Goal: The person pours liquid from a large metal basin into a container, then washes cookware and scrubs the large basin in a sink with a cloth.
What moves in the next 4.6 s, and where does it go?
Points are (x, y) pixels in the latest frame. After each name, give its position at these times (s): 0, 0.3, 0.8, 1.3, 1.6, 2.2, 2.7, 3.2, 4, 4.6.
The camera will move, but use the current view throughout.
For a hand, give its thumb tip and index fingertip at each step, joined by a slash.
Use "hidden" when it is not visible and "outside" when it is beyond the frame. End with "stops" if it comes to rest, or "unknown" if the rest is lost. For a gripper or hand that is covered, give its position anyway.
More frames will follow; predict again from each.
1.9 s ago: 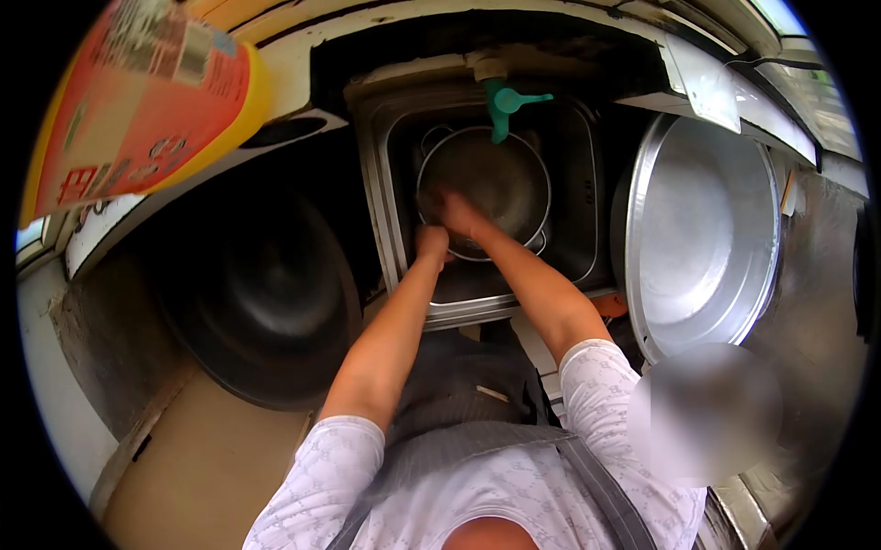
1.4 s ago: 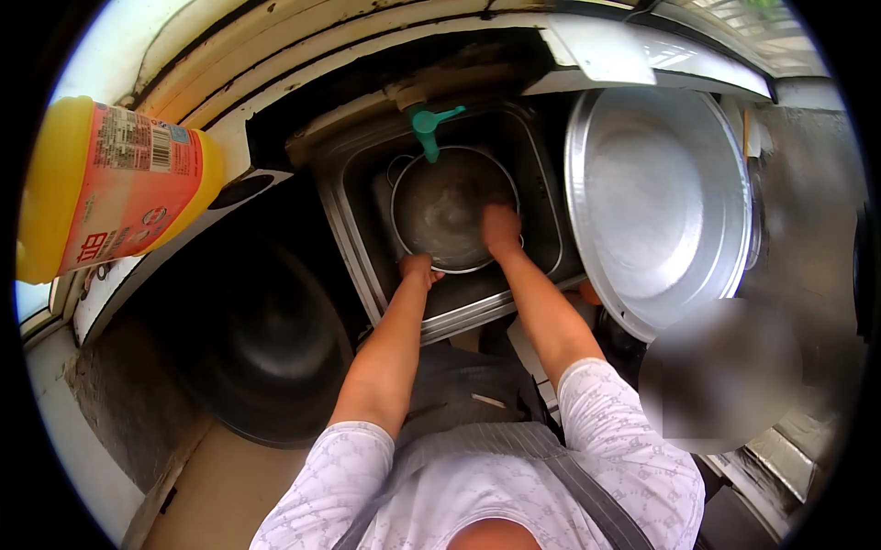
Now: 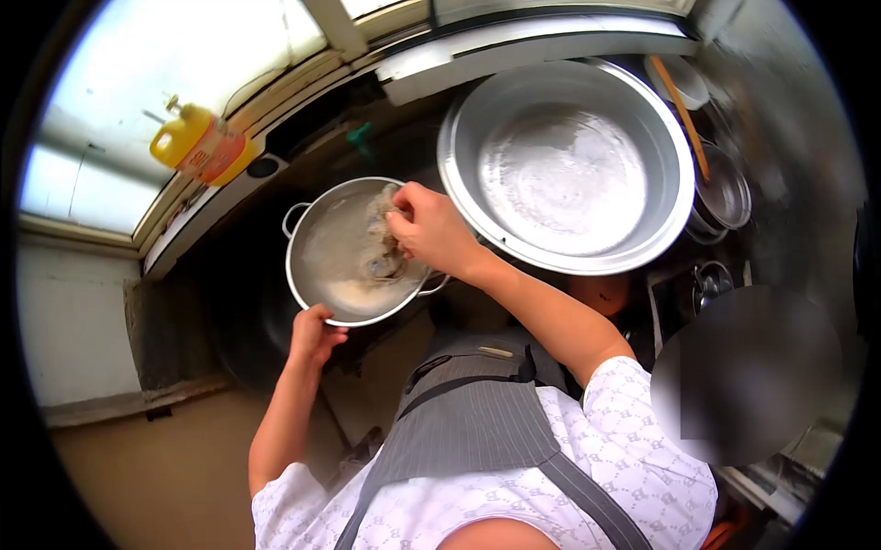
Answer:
two-handled steel pot: (359, 252) (386, 226) (467, 160) (540, 114) (561, 118) (368, 241) (373, 226) (361, 204) stops
grey dishcloth: (384, 231) (454, 182) (565, 164) (566, 196) (554, 202) (539, 221) hidden hidden hidden hidden
left hand: (328, 310)/(335, 310) (330, 288)/(345, 290) (401, 163)/(402, 183) (475, 86)/(469, 67) (475, 104)/(481, 61) (346, 309)/(361, 306) (353, 265)/(364, 267) (343, 237)/(348, 245) (336, 234)/(346, 244) (338, 228)/(347, 242)
right hand: (393, 212)/(400, 210) (500, 164)/(505, 164) (618, 159)/(620, 164) (603, 185)/(603, 185) (587, 193)/(587, 193) (549, 204)/(552, 205) (348, 169)/(350, 139) (346, 147)/(357, 139) stops

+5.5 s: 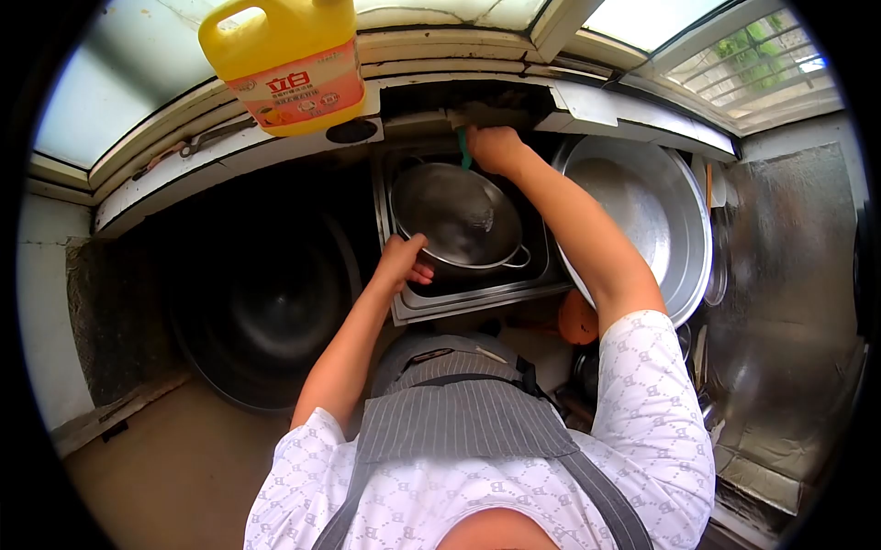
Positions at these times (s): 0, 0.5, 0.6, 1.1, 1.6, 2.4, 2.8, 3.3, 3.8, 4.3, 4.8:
two-handled steel pot: (456, 216) (456, 261) (462, 271) (661, 309) (728, 298) (725, 239) (741, 344) (700, 364) (696, 354) (698, 341) (698, 341)
steel ladle with flat handle: (673, 343) (673, 343) (673, 343) (673, 343) (673, 343) (673, 343) (677, 353) (720, 356) (691, 355) stops
left hand: (424, 240)/(427, 255) (405, 302)/(413, 301) (407, 316)/(414, 310) (549, 302)/(542, 299) (720, 254)/(728, 240) (678, 237)/(673, 236) (725, 337)/(719, 334) (682, 339)/(678, 335) (674, 339)/(667, 337) (609, 350)/(603, 343) (550, 281)/(549, 279)
right hand: (481, 148)/(480, 138) (486, 148)/(470, 135) (499, 163)/(477, 142) (687, 298)/(694, 281) (700, 361)/(701, 356) (673, 337)/(661, 333) (686, 344)/(683, 346) (706, 401)/(702, 402) (682, 392)/(678, 395) (699, 366)/(700, 360) (612, 293)/(606, 278)

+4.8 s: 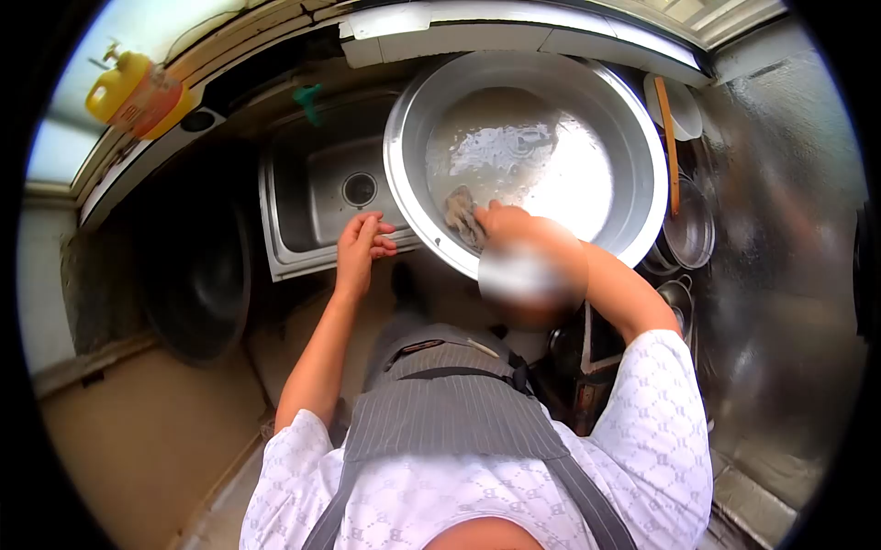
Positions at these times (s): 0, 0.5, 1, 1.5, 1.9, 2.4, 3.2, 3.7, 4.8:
grey dishcloth: (464, 216) (502, 176) (498, 209) (427, 85) (542, 114) (502, 109) (425, 104) (511, 72) (464, 75)
left hand: (371, 220)/(381, 219) (396, 181)/(393, 181) (389, 170)/(389, 166) (383, 171)/(386, 169) (381, 173)/(386, 170) (380, 172)/(387, 169) (389, 171)/(395, 172) stops
right hand: (491, 237)/(484, 218) (535, 157)/(533, 153) (490, 246)/(479, 240) (432, 92)/(430, 83) (536, 119)/(541, 112) (446, 189)/(434, 180) (424, 98)/(423, 87) (520, 54)/(526, 53) (480, 58)/(485, 51)

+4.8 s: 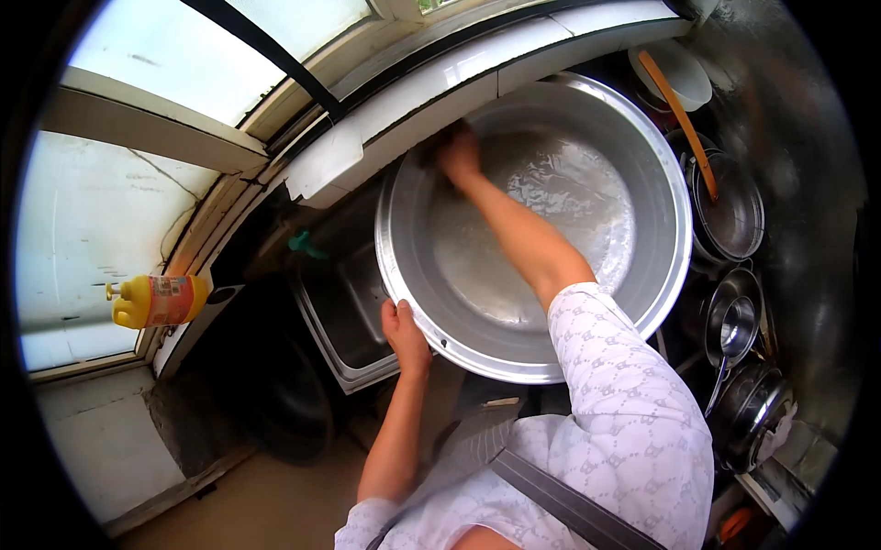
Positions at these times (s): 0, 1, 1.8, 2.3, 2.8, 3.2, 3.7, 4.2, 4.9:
large aluminium basin: (533, 227) (537, 226) (532, 234) (528, 237) (526, 241) (526, 242) (522, 242) (519, 249) (527, 240)
grey dishcloth: (438, 151) (412, 185) (480, 253) (428, 289) (418, 275) (405, 238) (386, 227) (455, 344) (512, 252)
left hand: (402, 302)/(408, 299) (405, 301)/(411, 295) (401, 296)/(408, 293) (396, 298)/(409, 293) (398, 296)/(411, 293) (395, 298)/(410, 293) (377, 303)/(407, 286) (367, 312)/(401, 293) (396, 235)/(387, 230)
right hand: (442, 131)/(444, 120) (410, 185)/(408, 177) (484, 211)/(481, 205) (435, 310)/(432, 305) (427, 298)/(422, 289) (402, 255)/(403, 249) (385, 241)/(382, 239) (472, 362)/(452, 358) (526, 253)/(521, 239)

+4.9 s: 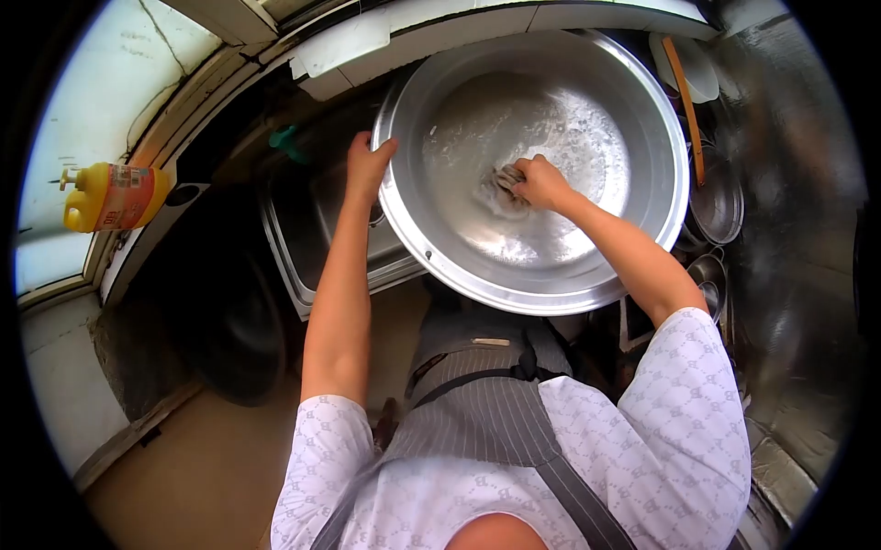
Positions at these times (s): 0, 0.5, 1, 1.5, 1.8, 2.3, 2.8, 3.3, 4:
large aluminium basin: (530, 170) (515, 177) (519, 169) (530, 180) (530, 182) (526, 182) (512, 168) stops
grey dishcloth: (508, 183) (386, 207) (388, 87) (461, 83) (510, 108) (402, 174) (399, 125) (455, 69) (456, 85)
left hand: (395, 141)/(383, 137) (402, 227)/(388, 215) (416, 244)/(402, 236) (437, 273)/(420, 262) (411, 235)/(392, 229) (395, 206)/(385, 192) (399, 230)/(387, 214) stops
right hand: (523, 186)/(520, 171) (391, 209)/(379, 187) (386, 86)/(398, 80) (473, 42)/(489, 42) (527, 113)/(536, 109) (402, 180)/(393, 166) (378, 148)/(382, 134) (458, 42)/(463, 37) (456, 58)/(464, 49)

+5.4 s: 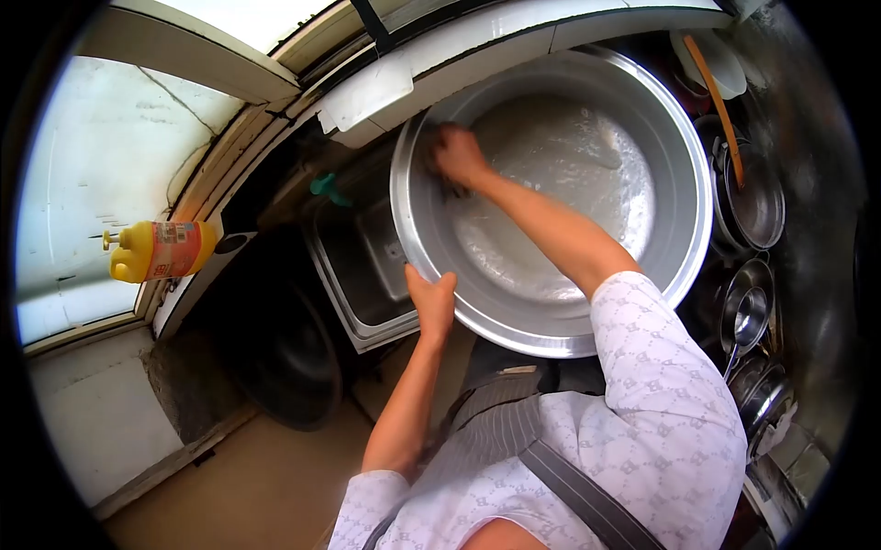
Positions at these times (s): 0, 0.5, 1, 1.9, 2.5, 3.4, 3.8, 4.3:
large aluminium basin: (551, 201) (552, 198) (555, 201) (557, 202) (555, 210) (545, 214) (537, 217) (562, 207)
grey dishcloth: (440, 161) (461, 124) (439, 226) (498, 121) (439, 159) (488, 312) (402, 190) (422, 194)
left hand: (447, 276)/(432, 260) (448, 275)/(433, 261) (448, 273)/(434, 261) (445, 272)/(433, 254) (408, 261)/(427, 253) (401, 273)/(423, 256) (430, 262)/(445, 262) (486, 294)/(472, 282)
right hand: (436, 144)/(437, 138) (456, 106)/(458, 97) (440, 236)/(434, 235) (522, 123)/(510, 110) (434, 177)/(437, 174) (517, 338)/(494, 334) (423, 219)/(403, 205) (446, 215)/(420, 199)

